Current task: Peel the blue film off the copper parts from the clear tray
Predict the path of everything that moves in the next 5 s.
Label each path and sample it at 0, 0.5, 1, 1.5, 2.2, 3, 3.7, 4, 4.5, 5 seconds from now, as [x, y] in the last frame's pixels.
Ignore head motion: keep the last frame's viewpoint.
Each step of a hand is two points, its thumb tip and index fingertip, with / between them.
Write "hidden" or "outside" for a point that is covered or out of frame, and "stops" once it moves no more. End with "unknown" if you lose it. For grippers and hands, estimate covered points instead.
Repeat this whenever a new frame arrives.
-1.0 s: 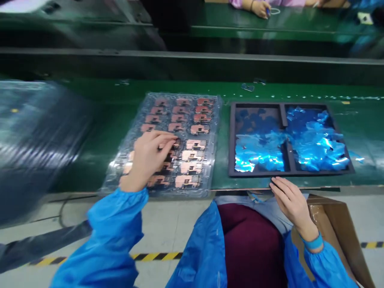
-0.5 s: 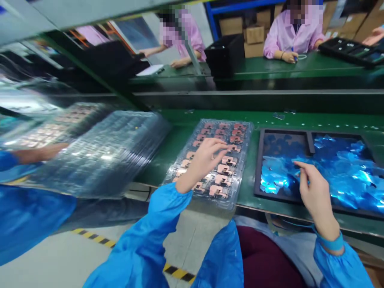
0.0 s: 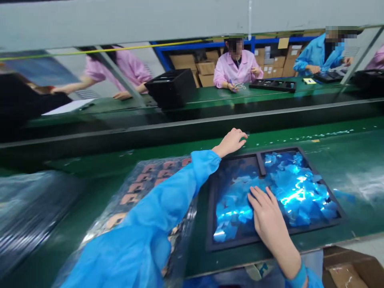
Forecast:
small copper part with peelable blue film: [242, 131] [246, 128] [229, 204] [215, 223] [208, 227] [207, 240] [190, 228] [192, 230] [186, 245] [193, 248]
left hand: [244, 141]/[246, 140] [250, 127]/[248, 126] [230, 213]/[230, 207] [214, 238]/[217, 225] [212, 235]/[214, 225] [207, 240]/[215, 224] [195, 228]/[193, 212] [198, 227]/[190, 217] [200, 238]/[192, 234] [203, 241]/[190, 246]
right hand: [259, 206]/[245, 195] [260, 208]/[246, 197] [232, 205]/[236, 195] [225, 221]/[234, 212] [223, 225]/[220, 211] [220, 248]/[209, 243] [241, 199]/[238, 194] [221, 227]/[217, 216] [213, 238]/[206, 232] [209, 237]/[212, 239]

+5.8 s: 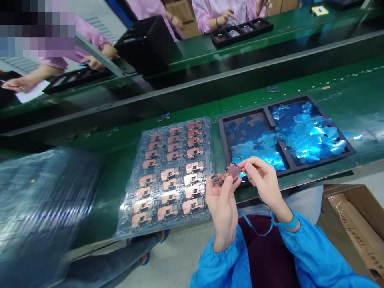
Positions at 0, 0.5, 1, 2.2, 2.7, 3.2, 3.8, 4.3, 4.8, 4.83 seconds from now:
small copper part with peelable blue film: [227, 174] [229, 175] [231, 175] [167, 187] hidden hidden hidden hidden hidden hidden
small copper part with peelable blue film: [272, 90] [272, 90] [272, 90] [272, 90] [272, 90] [309, 65] [260, 160] [245, 174] [237, 176] [237, 176]
left hand: [232, 175]/[223, 175] [234, 175]/[223, 176] [236, 176]/[223, 179] [170, 191]/[176, 183] [272, 89]/[273, 86] [288, 87]/[286, 89] [258, 157]/[256, 153] [253, 173]/[254, 167] [252, 176]/[251, 165] [252, 176]/[252, 165]
right hand: [243, 164]/[238, 169] [241, 165]/[237, 171] [238, 168]/[241, 178] [260, 163]/[256, 176] [277, 165]/[263, 172] unknown

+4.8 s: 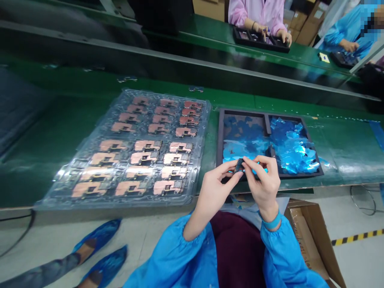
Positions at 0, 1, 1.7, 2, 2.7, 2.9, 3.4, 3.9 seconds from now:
small copper part with peelable blue film: [239, 166] [219, 152] [229, 164] [233, 164] [228, 161] [228, 161] [230, 163] [174, 154]
left hand: [243, 173]/[243, 163] [219, 152]/[220, 147] [229, 160]/[229, 156] [234, 161]/[233, 157] [225, 157]/[222, 160] [225, 158]/[223, 162] [226, 160]/[223, 163] [167, 150]/[172, 148]
right hand: [248, 164]/[242, 158] [260, 174]/[253, 174] [232, 159]/[231, 164] [236, 158]/[233, 164] [237, 165]/[233, 157] [231, 170]/[234, 158] [238, 165]/[236, 163] [256, 159]/[245, 161]

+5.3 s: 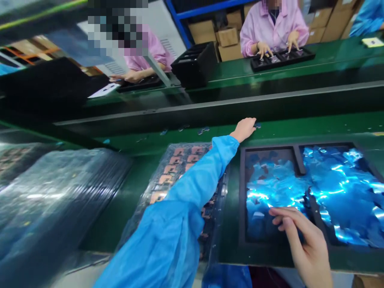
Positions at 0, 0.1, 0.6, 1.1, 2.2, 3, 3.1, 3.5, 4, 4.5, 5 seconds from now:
small copper part with peelable blue film: [256, 126] [257, 123] [264, 231] [255, 268] [244, 261] [221, 254] [226, 249] [232, 252] [163, 272] [151, 253] hidden
left hand: [256, 128]/[258, 124] [256, 127]/[258, 124] [262, 232]/[260, 237] [258, 262]/[258, 256] [242, 254]/[248, 240] [231, 231]/[221, 216] [234, 232]/[224, 222] [238, 239]/[227, 234] [191, 239]/[198, 226] [167, 237]/[174, 231] [215, 145]/[219, 143]
right hand: [286, 218]/[274, 215] [289, 214]/[278, 211] [266, 225]/[268, 222] [264, 241]/[260, 249] [253, 281]/[239, 275] [263, 225]/[267, 202] [244, 242]/[248, 223] [252, 231]/[249, 244] [257, 233]/[247, 235] [262, 227]/[254, 227] [281, 238]/[278, 264]

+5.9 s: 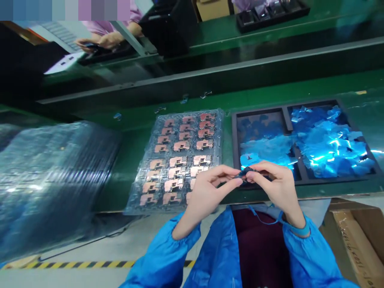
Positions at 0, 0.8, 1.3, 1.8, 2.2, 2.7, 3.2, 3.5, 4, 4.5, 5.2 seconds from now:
small copper part with peelable blue film: [245, 174] [241, 178] [236, 174] [211, 163] [220, 169] [165, 184] [165, 187] hidden hidden hidden hidden
small copper part with peelable blue film: [206, 94] [206, 94] [206, 94] [206, 94] [206, 94] [206, 94] [206, 94] [206, 94] [240, 96] [255, 180] [246, 186]
left hand: [243, 179]/[240, 176] [238, 181]/[240, 170] [233, 176]/[234, 168] [212, 164]/[211, 157] [223, 171]/[215, 166] [171, 187]/[174, 176] [162, 189]/[168, 186] [212, 115]/[215, 115] [242, 103]/[240, 100] [251, 182]/[248, 180] [247, 188]/[245, 180]
right hand: [246, 172]/[245, 175] [251, 176]/[240, 170] [246, 183]/[237, 179] [265, 164]/[262, 162] [233, 174]/[238, 166] [252, 164]/[246, 169] [250, 166]/[245, 171] [257, 169]/[251, 173] [273, 160]/[267, 155] [262, 171]/[258, 174] [251, 178]/[244, 173]

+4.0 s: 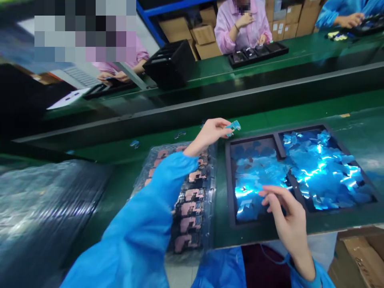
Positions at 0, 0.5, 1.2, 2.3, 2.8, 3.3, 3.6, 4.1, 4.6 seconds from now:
small copper part with peelable blue film: [233, 128] [252, 268] [232, 271] [199, 229] [206, 235] [211, 240] [200, 251] [123, 219] [131, 211]
left hand: [235, 133]/[233, 131] [246, 230]/[243, 225] [243, 238]/[240, 223] [214, 206]/[207, 190] [219, 208]/[213, 204] [224, 209]/[216, 212] [219, 215]/[212, 216] [130, 213]/[135, 202] [142, 216]/[153, 205]
right hand: [269, 196]/[263, 191] [258, 214]/[254, 217] [247, 222]/[239, 218] [254, 234]/[250, 241] [234, 212]/[237, 195] [230, 216]/[235, 216] [238, 213]/[234, 224] [253, 204]/[240, 213] [253, 203]/[240, 212]

